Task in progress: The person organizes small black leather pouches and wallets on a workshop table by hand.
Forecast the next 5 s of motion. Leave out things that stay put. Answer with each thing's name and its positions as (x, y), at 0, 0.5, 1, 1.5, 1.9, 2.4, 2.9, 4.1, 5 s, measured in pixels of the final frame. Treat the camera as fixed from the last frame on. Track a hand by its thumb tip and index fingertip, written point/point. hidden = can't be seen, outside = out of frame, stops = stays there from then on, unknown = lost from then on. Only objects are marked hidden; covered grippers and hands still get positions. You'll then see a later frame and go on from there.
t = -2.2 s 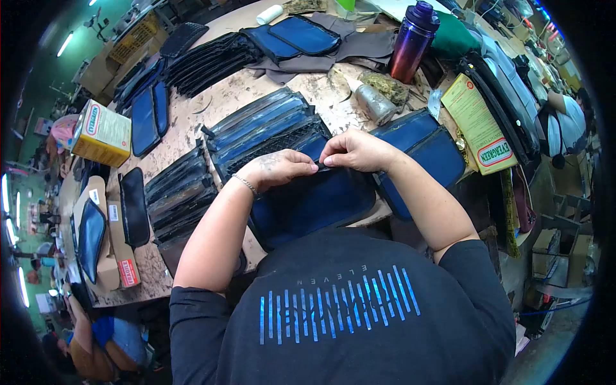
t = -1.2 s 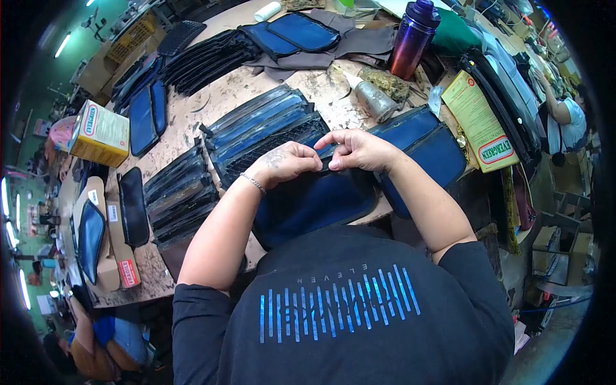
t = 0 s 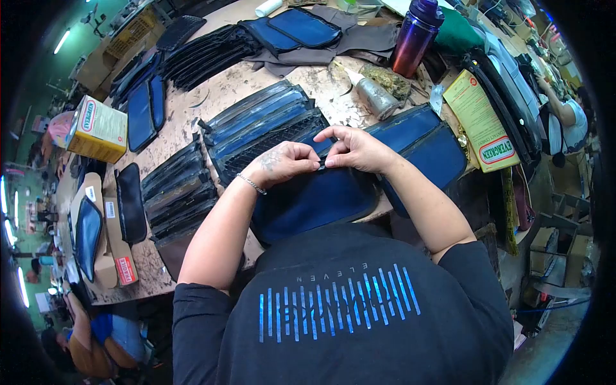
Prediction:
left hand: (319, 166)/(319, 169) (317, 171)/(315, 173) (317, 167)/(313, 169) (306, 172)/(304, 172) (292, 174)/(292, 173) (290, 181)/(287, 176) (290, 178)/(286, 174) (279, 191)/(270, 181) (271, 187)/(271, 187)
right hand: (328, 165)/(317, 142) (325, 167)/(315, 147) (324, 162)/(312, 146) (313, 166)/(302, 150) (315, 165)/(306, 146) (307, 167)/(295, 152) (326, 161)/(318, 143) (284, 180)/(274, 167) (280, 185)/(272, 171)

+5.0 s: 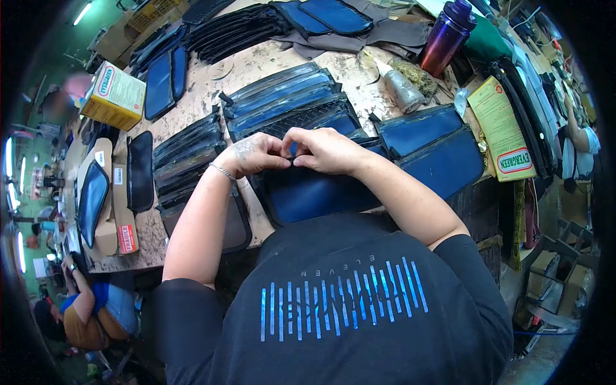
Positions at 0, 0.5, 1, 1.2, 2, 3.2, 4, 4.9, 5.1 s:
blue and black woven leather pouch: (325, 187) (322, 184) (324, 182) (324, 178) (326, 184) (289, 197) (334, 173) (317, 172) (316, 172)
left hand: (290, 165)/(289, 165) (275, 153)/(291, 149) (262, 170)/(276, 141) (287, 166)/(289, 140) (300, 172)/(297, 172) (274, 171)/(264, 169) (320, 192)/(318, 167) (300, 175)/(277, 162) (296, 172)/(274, 161)
right hand: (299, 163)/(293, 149) (300, 153)/(295, 145) (296, 151)/(288, 137) (301, 134)/(289, 117) (316, 160)/(301, 139) (313, 173)/(284, 152) (345, 167)/(337, 136) (346, 156)/(332, 147) (344, 152)/(330, 143)

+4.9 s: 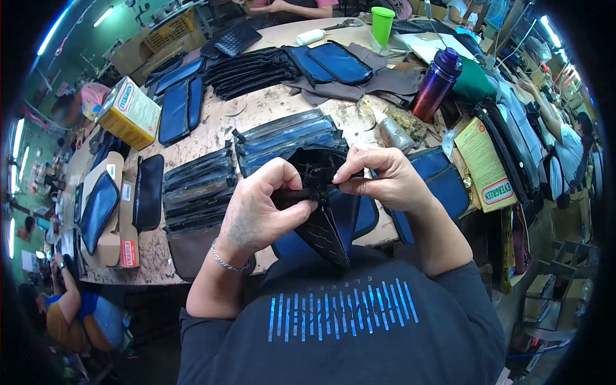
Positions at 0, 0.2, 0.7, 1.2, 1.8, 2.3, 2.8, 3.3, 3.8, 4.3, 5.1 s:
blue and black woven leather pouch: (325, 203) (325, 204) (319, 206) (323, 217) (322, 223) (318, 223) (309, 225) (314, 221) (314, 225) (309, 225) (300, 221)
left hand: (311, 206)/(294, 194) (309, 203)/(293, 193) (310, 207)/(293, 188) (303, 209)/(295, 200) (304, 214)/(311, 214) (293, 208)/(299, 207) (257, 203)/(268, 201) (277, 196)/(288, 196) (284, 200)/(297, 195) (284, 195)/(289, 189) (238, 183)/(241, 193)
right hand: (348, 191)/(338, 184) (346, 189)/(336, 182) (338, 192)/(328, 178) (343, 201)/(330, 196) (335, 211)/(327, 207) (351, 215)/(330, 167) (339, 194)/(338, 194) (321, 185)/(321, 190) (309, 189)/(312, 194) (299, 190)/(308, 194) (334, 182)/(342, 187)

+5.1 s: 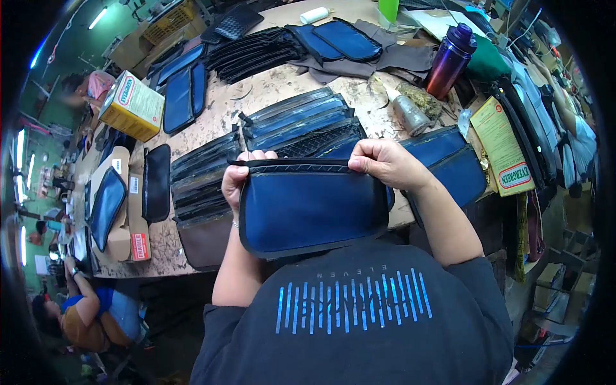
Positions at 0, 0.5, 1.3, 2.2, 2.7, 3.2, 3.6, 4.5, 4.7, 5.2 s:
blue and black woven leather pouch: (313, 206) (319, 200) (317, 199) (365, 180) (330, 183) (333, 177) (332, 180) (338, 184) (342, 185) (345, 189)
left hand: (245, 169)/(249, 179) (254, 176)/(258, 182) (254, 166)/(261, 172) (341, 183)/(325, 165) (327, 167)/(320, 154) (325, 156)/(330, 145) (348, 150)/(342, 141) (364, 154)/(357, 156) (372, 158)/(363, 160) (367, 159)/(359, 161)
right hand: (348, 164)/(356, 169) (348, 144)/(342, 154) (321, 170)/(332, 172) (410, 157)/(391, 139) (366, 164)/(357, 152) (371, 156)/(365, 148) (371, 162)/(365, 154) (379, 164)/(373, 147) (380, 165)/(372, 147) (380, 181)/(375, 150)

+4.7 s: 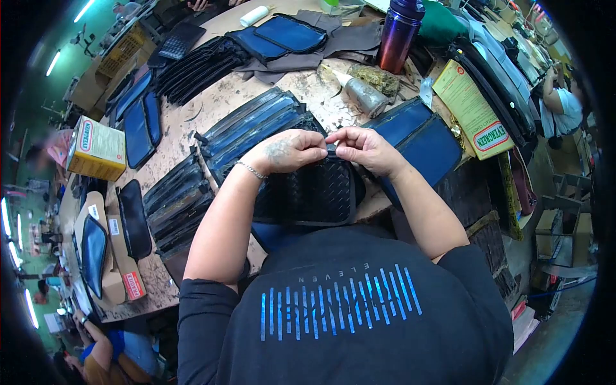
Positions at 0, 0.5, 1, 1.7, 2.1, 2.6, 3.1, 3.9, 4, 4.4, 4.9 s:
blue and black woven leather pouch: (303, 188) (306, 192) (310, 204) (315, 204) (308, 206) (303, 197) (312, 196) (313, 202) stops
left hand: (328, 154)/(320, 157) (322, 156)/(315, 159) (321, 175)/(312, 178) (332, 175)/(321, 177) (309, 173)/(303, 175) (297, 169)/(291, 171) (287, 185)/(282, 184) (294, 181)/(285, 188) (292, 182)/(284, 191) (291, 175)/(283, 193) (291, 181)/(293, 187)
right hand: (338, 159)/(327, 142) (341, 176)/(330, 145) (343, 192)/(331, 162) (343, 180)/(337, 155) (343, 175)/(339, 160) (322, 169)/(324, 164) (335, 163)/(334, 159) (303, 179)/(311, 175) (303, 175)/(318, 172) (304, 172)/(329, 172) (308, 171)/(325, 174)

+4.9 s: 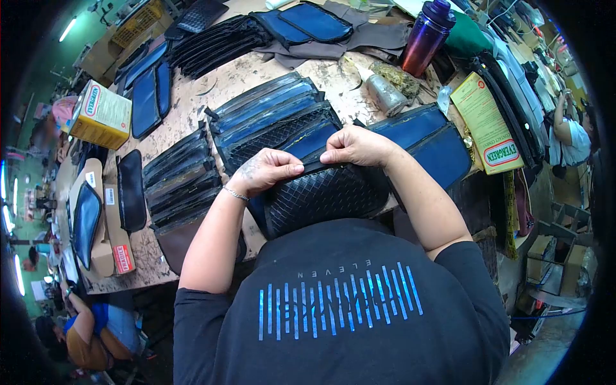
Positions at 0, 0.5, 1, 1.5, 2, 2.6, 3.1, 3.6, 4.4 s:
blue and black woven leather pouch: (323, 193) (322, 195) (310, 181) (305, 180) (305, 181) (311, 180) (308, 178) (305, 180) (311, 180)
left hand: (302, 167)/(303, 173) (305, 171)/(295, 171) (276, 160)/(262, 164) (269, 161)/(251, 165) (267, 163)/(251, 164) (308, 157)/(295, 155) (264, 170)/(257, 160) (272, 163)/(267, 153) (309, 146)/(312, 140)
right hand: (321, 160)/(338, 164) (309, 174)/(317, 166) (338, 151)/(348, 145) (339, 146)/(340, 141) (346, 145)/(345, 139) (318, 154)/(319, 147) (349, 149)/(342, 133) (334, 140)/(337, 142) (328, 142)/(323, 137)

